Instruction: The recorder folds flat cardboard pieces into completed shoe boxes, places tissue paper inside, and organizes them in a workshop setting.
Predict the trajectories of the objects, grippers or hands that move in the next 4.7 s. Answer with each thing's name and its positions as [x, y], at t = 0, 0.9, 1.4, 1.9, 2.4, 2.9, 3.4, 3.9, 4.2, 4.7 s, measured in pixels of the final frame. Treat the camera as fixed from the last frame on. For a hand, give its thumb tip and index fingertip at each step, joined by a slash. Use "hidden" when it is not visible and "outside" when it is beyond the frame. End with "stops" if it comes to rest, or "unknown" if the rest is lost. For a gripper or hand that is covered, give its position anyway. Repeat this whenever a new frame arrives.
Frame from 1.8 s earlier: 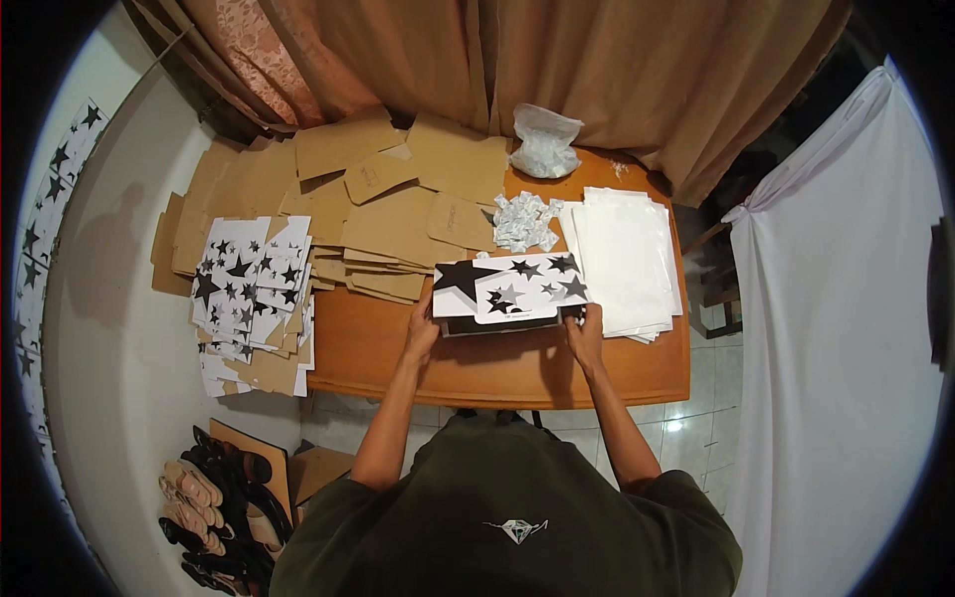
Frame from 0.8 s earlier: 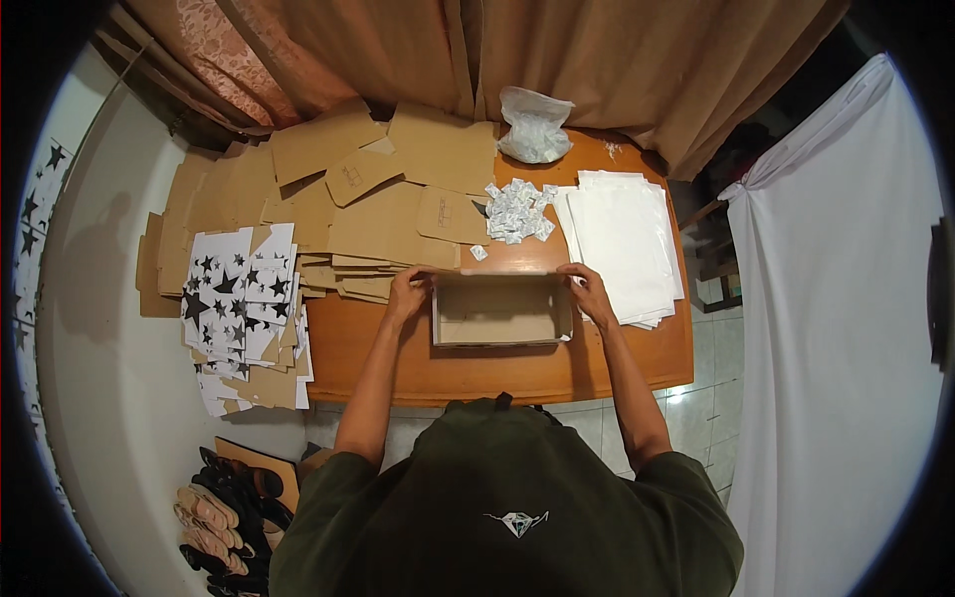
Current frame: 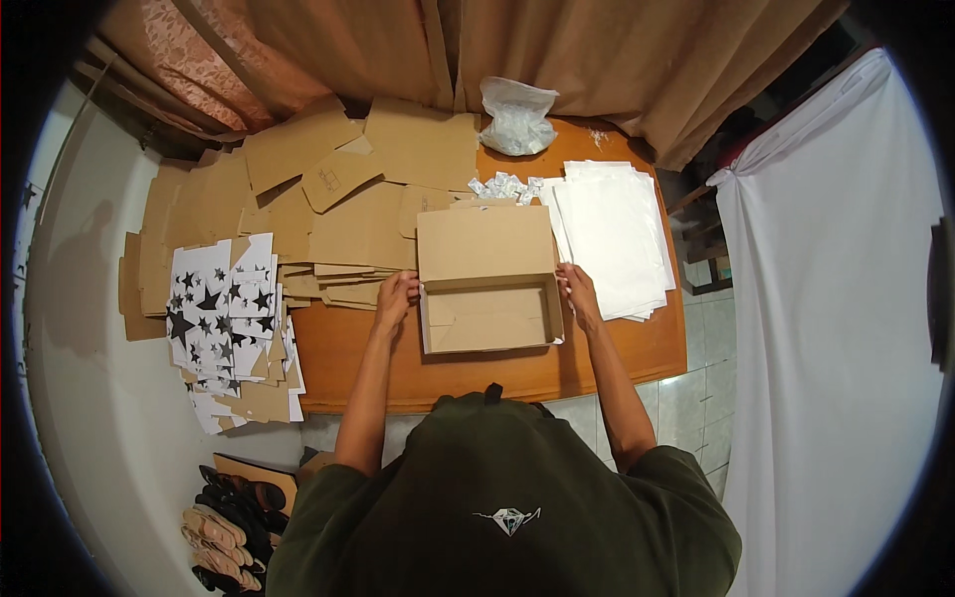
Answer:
star-patterned shoe box: [488, 287] [484, 310] [481, 315] [483, 273] stops
white tissue paper sheet: [612, 242] [612, 242] [612, 242] [612, 242] [612, 242] [601, 242] [631, 257] [536, 276] [501, 277] [492, 302]
left hand: [411, 278]/[415, 277] [426, 320]/[412, 297] [440, 341]/[419, 309] [460, 318]/[428, 284] [602, 300]/[593, 277] [597, 296]/[597, 285] [613, 275]/[635, 267] [466, 299]/[460, 271] [385, 291]/[413, 283] [411, 308]/[402, 293]
right hand: [561, 264]/[554, 266] [544, 317]/[554, 295] [541, 331]/[554, 298] [563, 327]/[585, 293] [626, 299]/[635, 273] [624, 291]/[620, 275] [681, 232]/[646, 234] [599, 252]/[586, 244] [562, 293]/[566, 276] [571, 307]/[578, 304]

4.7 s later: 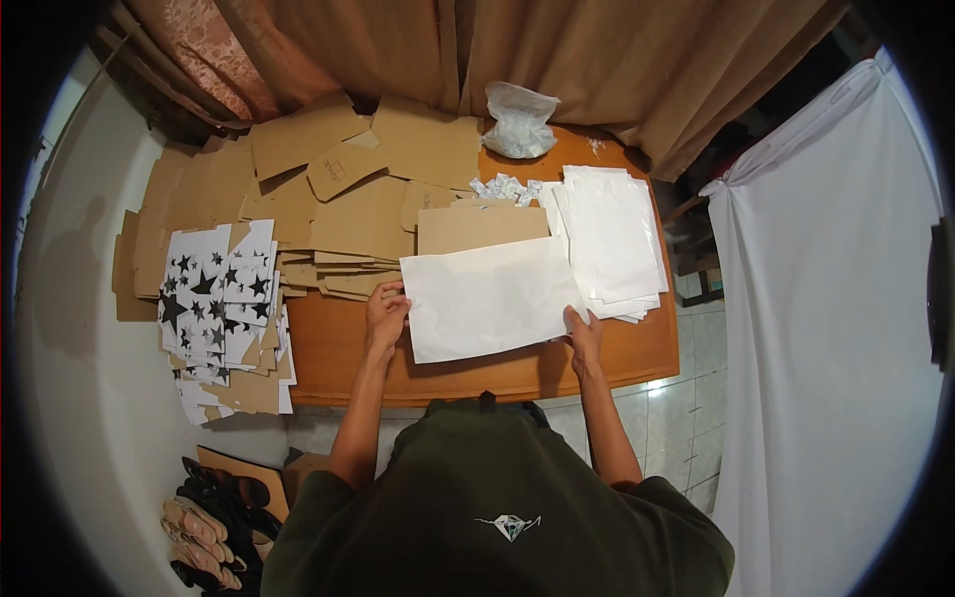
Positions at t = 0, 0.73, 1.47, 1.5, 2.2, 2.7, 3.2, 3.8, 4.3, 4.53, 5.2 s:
white tissue paper sheet: [491, 297] [488, 296] [486, 314] stops
small silica gel packet: hidden hidden hidden hidden hidden hidden hidden [504, 190] [509, 182] [517, 194] [482, 306]
left hand: [410, 300]/[402, 285] [469, 330]/[470, 291] [469, 345]/[476, 297] [468, 346]/[475, 298] [461, 348]/[479, 295] [480, 285]/[481, 263] [497, 188]/[492, 179] [499, 206]/[496, 199] [505, 191]/[507, 186] [509, 191]/[510, 189] [479, 305]/[481, 284]
right hand: [568, 305]/[574, 305] [517, 308]/[506, 285] [510, 320]/[498, 291] [510, 320]/[498, 292] [512, 327]/[495, 294] [511, 280]/[511, 251] [519, 199]/[519, 185] [512, 198]/[510, 192] [513, 192]/[519, 184] [516, 197]/[521, 195] [493, 306]/[492, 295]

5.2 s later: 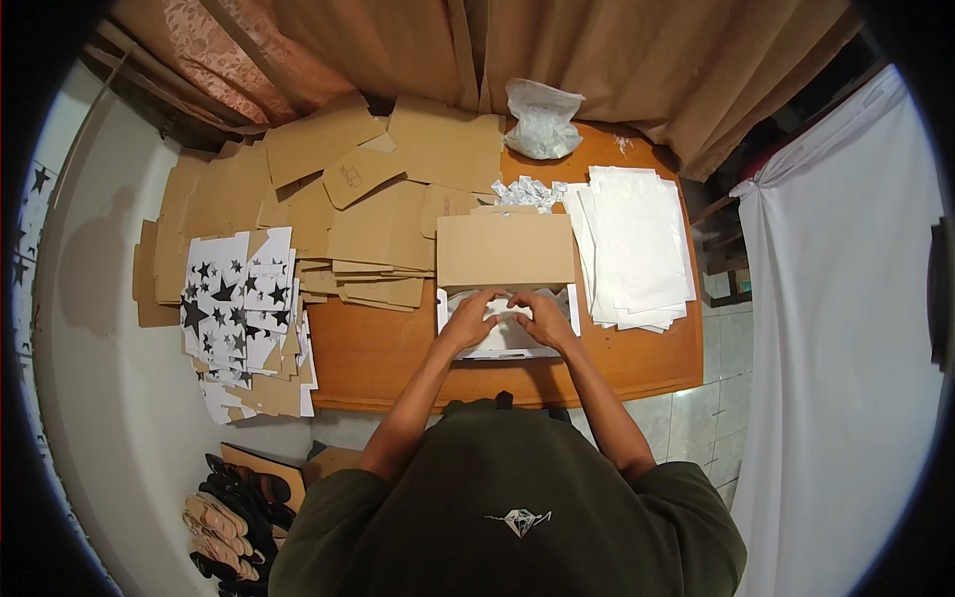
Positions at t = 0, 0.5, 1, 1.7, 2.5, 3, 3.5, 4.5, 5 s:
star-patterned shoe box: [506, 285] [507, 290] [508, 290] [507, 327] [508, 321] stops
left hand: [500, 315]/[503, 293] [493, 233]/[494, 209] [491, 224]/[491, 202] [489, 336]/[491, 321] [489, 348]/[496, 334] [489, 351]/[496, 340] [492, 356]/[499, 343] [485, 353]/[494, 339] [471, 347]/[488, 336]
right hand: [514, 316]/[514, 305] [521, 245]/[524, 222] [527, 228]/[532, 197] [533, 331]/[537, 317] [527, 347]/[527, 333] [527, 350]/[526, 336] [523, 359]/[521, 342] [520, 359]/[521, 343] [520, 350]/[521, 340]

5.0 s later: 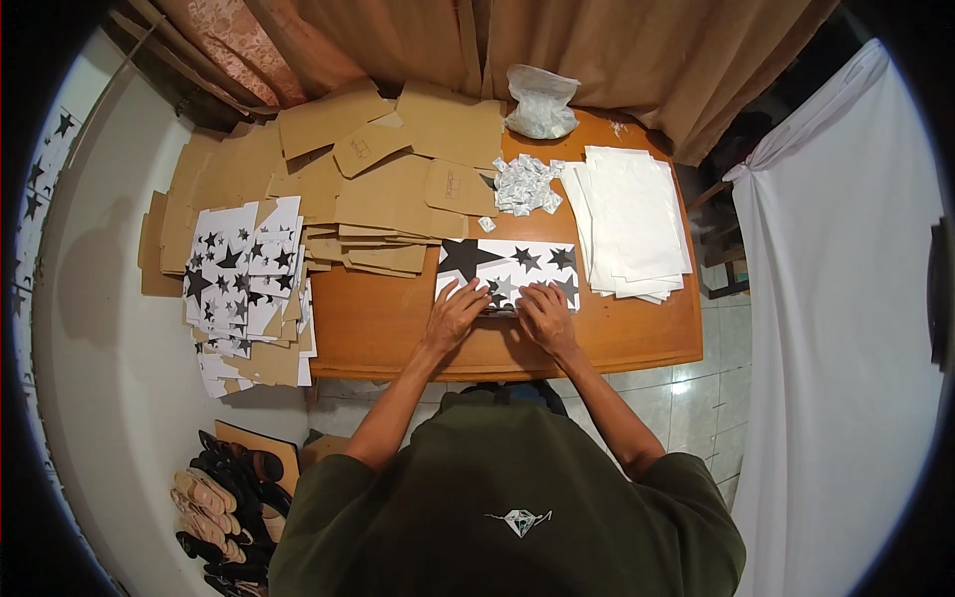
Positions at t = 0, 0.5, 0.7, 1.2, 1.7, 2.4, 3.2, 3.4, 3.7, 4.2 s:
left hand: [471, 311]/[488, 299] [478, 316]/[486, 302] [478, 318]/[486, 305] [478, 313]/[487, 297] [475, 308]/[488, 298] [469, 307]/[475, 295] [498, 315]/[499, 300] stops

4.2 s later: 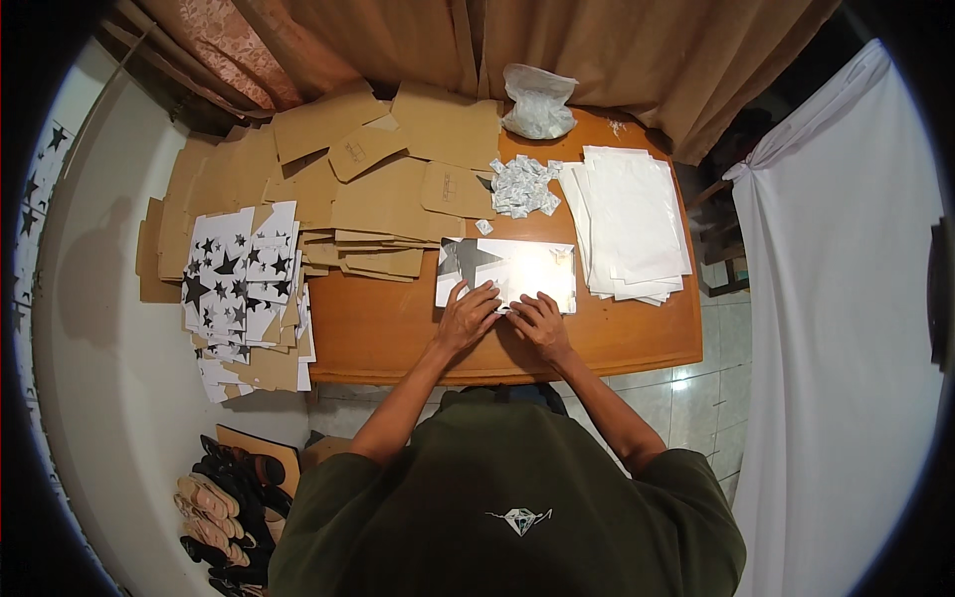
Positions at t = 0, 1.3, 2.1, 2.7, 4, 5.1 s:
star-patterned shoe box: [506, 276] [506, 277] [501, 335] outside hidden hidden
left hand: [496, 316]/[498, 303] [529, 326]/[517, 323] [528, 371]/[484, 374] [429, 565]/outside unknown
right hand: [519, 326]/[510, 313] [564, 257]/[570, 227] [547, 344]/[520, 296] [425, 523]/[369, 534] unknown

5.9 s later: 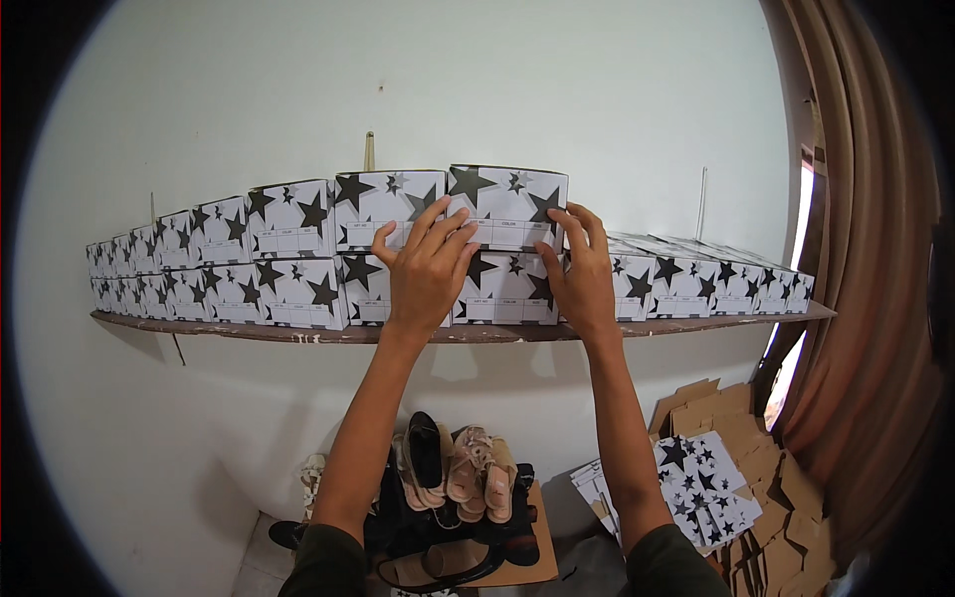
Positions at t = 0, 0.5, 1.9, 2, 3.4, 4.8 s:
left hand: [472, 247]/[472, 230] [468, 338]/[449, 288] [662, 566]/[658, 548] [663, 566]/[659, 548] [688, 508]/[692, 497] [789, 586]/[796, 582]
right hand: [545, 243]/[555, 204] [565, 319]/[590, 271] [699, 577]/[711, 564] [700, 576]/[711, 563] [717, 507]/[720, 500] unknown

